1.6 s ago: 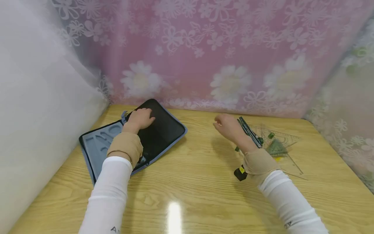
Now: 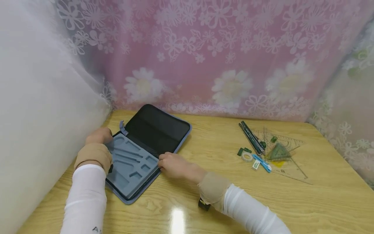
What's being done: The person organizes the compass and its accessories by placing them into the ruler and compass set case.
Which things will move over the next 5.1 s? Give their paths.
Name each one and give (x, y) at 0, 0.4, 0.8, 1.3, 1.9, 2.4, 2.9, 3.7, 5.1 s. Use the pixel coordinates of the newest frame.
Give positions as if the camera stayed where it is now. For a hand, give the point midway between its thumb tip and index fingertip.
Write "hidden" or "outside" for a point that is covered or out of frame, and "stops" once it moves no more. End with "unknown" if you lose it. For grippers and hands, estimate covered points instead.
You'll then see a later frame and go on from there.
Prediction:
blue-gray zippered compass set case: (142, 150) (153, 150) (164, 148) (183, 147) (198, 147) (205, 148) stops
right hand: (165, 168) (181, 162) (199, 157) (220, 151) (235, 151) (242, 153) (244, 153) (257, 146) (265, 146)

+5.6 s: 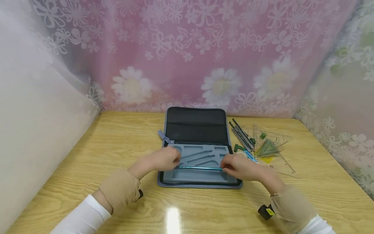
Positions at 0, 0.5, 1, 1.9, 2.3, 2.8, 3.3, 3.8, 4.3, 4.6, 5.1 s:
teal pencil: (200, 168) (201, 175) (200, 178) stops
teal pencil: hidden hidden hidden hidden hidden hidden (246, 132) (233, 133) (203, 170) (201, 173) (200, 176)
left hand: (180, 162) (182, 174) (186, 176) (183, 176) (182, 176) (182, 176) (182, 176) (181, 176) (177, 177) (180, 177) (181, 175)
right hand: (226, 168) (224, 175) (223, 179) (225, 175) (248, 142) (255, 142) (260, 145) (254, 147) (230, 172) (226, 176) (223, 178)

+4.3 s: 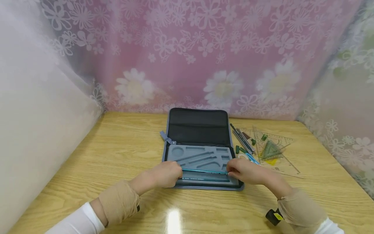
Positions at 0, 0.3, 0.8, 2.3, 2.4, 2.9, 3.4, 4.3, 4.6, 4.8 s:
teal pencil: (205, 171) (202, 175) (201, 177) stops
teal pencil: (241, 136) (241, 136) (241, 136) (241, 136) (241, 136) (241, 136) (241, 136) (222, 144) (206, 164) (202, 168)
right hand: (232, 174) (228, 178) (224, 179) (226, 177) (226, 173) (250, 144) (256, 148) (245, 157) (233, 171) (230, 174)

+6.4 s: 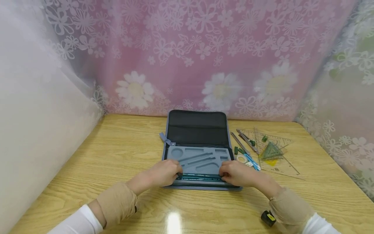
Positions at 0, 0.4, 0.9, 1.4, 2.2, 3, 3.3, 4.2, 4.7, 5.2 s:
right hand: (225, 178) (225, 179) (225, 178) (225, 176) (226, 178) (227, 177) (227, 177) (259, 151) (259, 150) (264, 151)

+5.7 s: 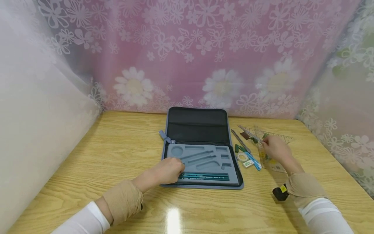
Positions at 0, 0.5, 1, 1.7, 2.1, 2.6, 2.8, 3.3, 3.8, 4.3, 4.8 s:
silver drawing compass: (253, 136) (226, 135) (204, 148) (191, 157) stops
left hand: (181, 172) (181, 172) (182, 163) stops
right hand: (266, 146) (243, 140) (223, 147) (208, 153) (207, 154) (208, 153) (208, 153) (223, 145) (253, 151) (256, 152) (256, 146)

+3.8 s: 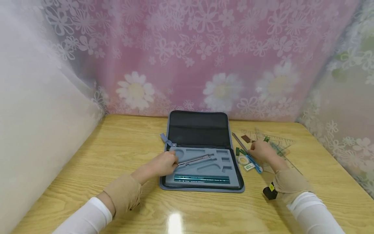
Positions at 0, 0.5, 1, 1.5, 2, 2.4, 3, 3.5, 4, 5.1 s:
slim silver divider compass: (241, 144) (243, 144) (242, 139) (217, 150) (196, 162) (192, 165) (193, 166) (194, 165) stops
right hand: (254, 153) (257, 154) (256, 149) (236, 154) (217, 161) (209, 163) (209, 162) (210, 161) (211, 161) (247, 153)

